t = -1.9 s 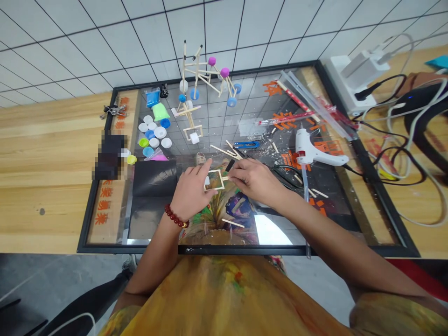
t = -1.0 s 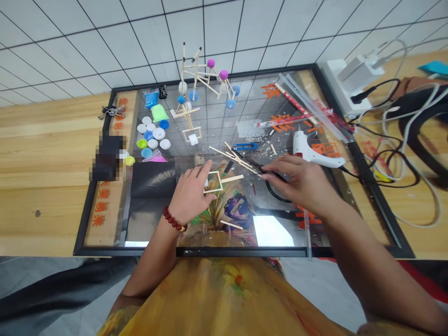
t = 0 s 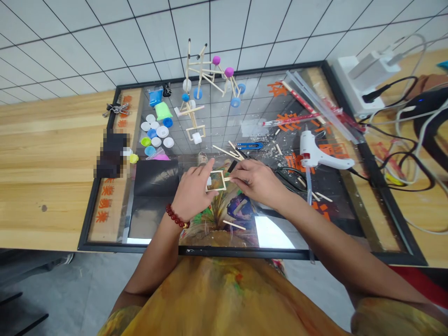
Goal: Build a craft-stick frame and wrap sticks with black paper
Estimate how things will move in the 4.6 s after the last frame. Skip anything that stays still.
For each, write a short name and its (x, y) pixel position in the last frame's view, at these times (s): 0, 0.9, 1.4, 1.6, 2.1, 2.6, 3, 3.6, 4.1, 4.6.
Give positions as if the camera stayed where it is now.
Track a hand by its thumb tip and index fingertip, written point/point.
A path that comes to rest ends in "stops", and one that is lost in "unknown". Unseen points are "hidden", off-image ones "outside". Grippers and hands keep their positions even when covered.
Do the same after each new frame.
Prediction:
white hot glue gun: (316, 154) (316, 154) (310, 148) (311, 149) (316, 149) (314, 150) (315, 146) (386, 147) (253, 185) (241, 179)
right hand: (233, 179)/(229, 180) (292, 169)/(298, 172) (304, 154)/(323, 148) (320, 155)/(331, 153) (328, 159)/(333, 157) (326, 163)/(322, 148) (322, 164)/(318, 144) (331, 156)/(336, 150) (247, 190)/(268, 198) (242, 190)/(252, 191)

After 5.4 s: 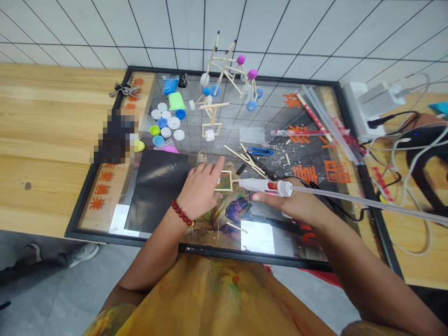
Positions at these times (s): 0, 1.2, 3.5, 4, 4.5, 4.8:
white hot glue gun: (268, 187) (267, 185) hidden (355, 162) (352, 164) (352, 164)

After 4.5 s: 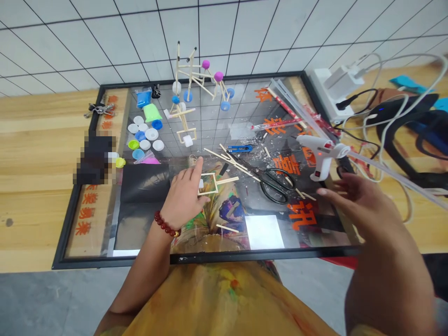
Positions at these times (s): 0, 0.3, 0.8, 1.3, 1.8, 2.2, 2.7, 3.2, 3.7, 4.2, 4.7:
left hand: (207, 195)/(203, 158) (209, 194)/(207, 160) (209, 191)/(206, 158) (207, 190)/(205, 157) (209, 190)/(206, 157) (208, 188)/(205, 154) (207, 189)/(206, 154) (206, 190)/(206, 155) (206, 190)/(206, 155) (209, 192)/(204, 154) (203, 194)/(195, 150)
right hand: (315, 189)/(330, 179) (269, 200)/(265, 199) (229, 182)/(224, 181) (237, 180)/(234, 174) (234, 182)/(235, 182) (234, 178)/(232, 182) (231, 179)/(230, 179) (230, 179)/(226, 181) (231, 178)/(225, 180) (229, 180)/(226, 177) (241, 173)/(238, 172)

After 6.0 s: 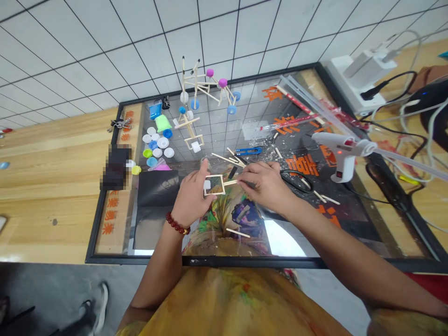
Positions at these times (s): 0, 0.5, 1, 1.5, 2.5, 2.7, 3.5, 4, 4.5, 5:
square craft-stick frame: (214, 185) (213, 185) (213, 184) (214, 184) (211, 194) stops
left hand: (214, 193)/(209, 159) (215, 200)/(203, 157) (212, 194)/(209, 158) (213, 193)/(208, 156) (197, 173)/(228, 183) (198, 179)/(247, 182) (226, 192)/(259, 187) (245, 212)/(255, 184) (238, 214)/(248, 180) (161, 175)/(170, 150)
right hand: (239, 181)/(236, 182) (272, 170)/(269, 164) (260, 179)/(254, 173) (247, 186)/(240, 176) (265, 181)/(267, 178) (256, 194)/(255, 184) (259, 211)/(257, 210) (253, 221)/(246, 221) (272, 228)/(271, 224) (323, 299)/(336, 312)

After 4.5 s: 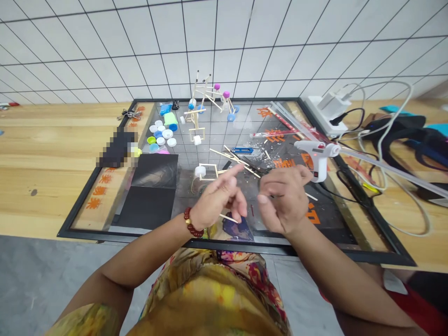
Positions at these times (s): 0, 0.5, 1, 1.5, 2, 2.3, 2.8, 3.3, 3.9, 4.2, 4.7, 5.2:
short thin wooden stick: (229, 217) (229, 217) (226, 217) (244, 199) (243, 195) (246, 187) (233, 175) (241, 185) (251, 163) (241, 168) (236, 172) (235, 173)
small black paper strip: (232, 200) (232, 200) (232, 200) (232, 200) (231, 201) (231, 185) (218, 168) (230, 174) (229, 172) (232, 178) stops
left hand: (231, 174)/(241, 163) (169, 136)/(178, 126) (189, 142)/(193, 133) (205, 153)/(214, 150) (208, 153)/(215, 151) (229, 168)/(228, 161) (230, 171)/(221, 154) (236, 176)/(231, 165) (234, 176)/(229, 173) (238, 182)/(237, 181) (238, 182)/(237, 179) (237, 178)/(236, 179)
right hand: (259, 195)/(259, 195) (301, 251)/(312, 265) (230, 225)/(233, 218) (251, 200)/(246, 201) (238, 198)/(236, 193) (241, 188)/(241, 189) (223, 181)/(230, 181) (229, 184)/(232, 188) (251, 164)/(246, 159) (242, 174)/(241, 169) (240, 173)/(236, 175) (240, 176)/(234, 177)

